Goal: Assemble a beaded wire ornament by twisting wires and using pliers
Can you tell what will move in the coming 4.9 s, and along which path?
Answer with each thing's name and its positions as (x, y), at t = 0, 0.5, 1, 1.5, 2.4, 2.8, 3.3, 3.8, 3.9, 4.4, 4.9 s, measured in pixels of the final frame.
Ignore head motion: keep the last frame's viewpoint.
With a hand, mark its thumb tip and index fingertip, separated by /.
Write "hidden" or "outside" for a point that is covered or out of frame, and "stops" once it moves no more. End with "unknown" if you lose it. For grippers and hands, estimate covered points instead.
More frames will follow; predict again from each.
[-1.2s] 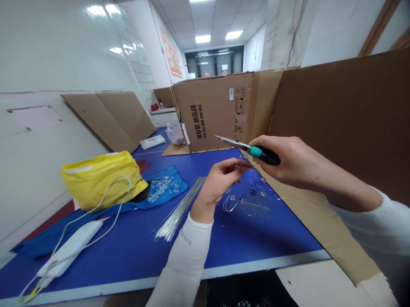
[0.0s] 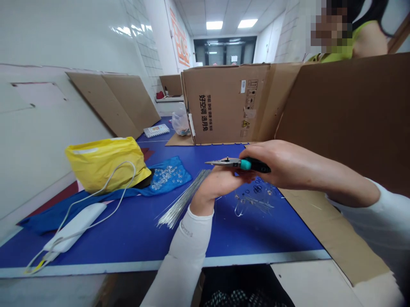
needle-nose pliers with black and teal handles: (241, 164) (245, 160) (282, 165) (285, 174) (278, 174) (276, 174) (273, 173) (271, 173) (271, 172) (285, 179) (270, 180)
beaded wire ornament: (242, 193) (244, 190) (242, 187) (242, 184) (241, 182) (239, 180) stops
left hand: (255, 174)/(251, 179) (258, 171)/(249, 181) (250, 164)/(248, 169) (249, 163)/(246, 168) (250, 161)/(244, 168) (248, 161)/(244, 167) (244, 161)/(241, 167) (243, 163)/(241, 169) (243, 162)/(241, 168) (242, 157)/(244, 158) (244, 157)/(242, 159)
right hand: (253, 170)/(246, 168) (253, 166)/(247, 166) (280, 175)/(276, 162) (284, 181)/(280, 170) (280, 180)/(280, 170) (277, 181)/(280, 173) (273, 180)/(279, 171) (272, 177)/(275, 172) (272, 178)/(276, 169) (288, 185)/(285, 169) (273, 186)/(274, 171)

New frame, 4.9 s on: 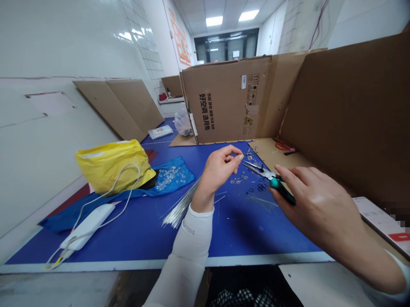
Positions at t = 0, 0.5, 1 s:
needle-nose pliers with black and teal handles: (272, 179) (289, 167) (279, 180)
right hand: (275, 186)/(276, 169) (287, 176)/(286, 162) (279, 187)/(281, 170)

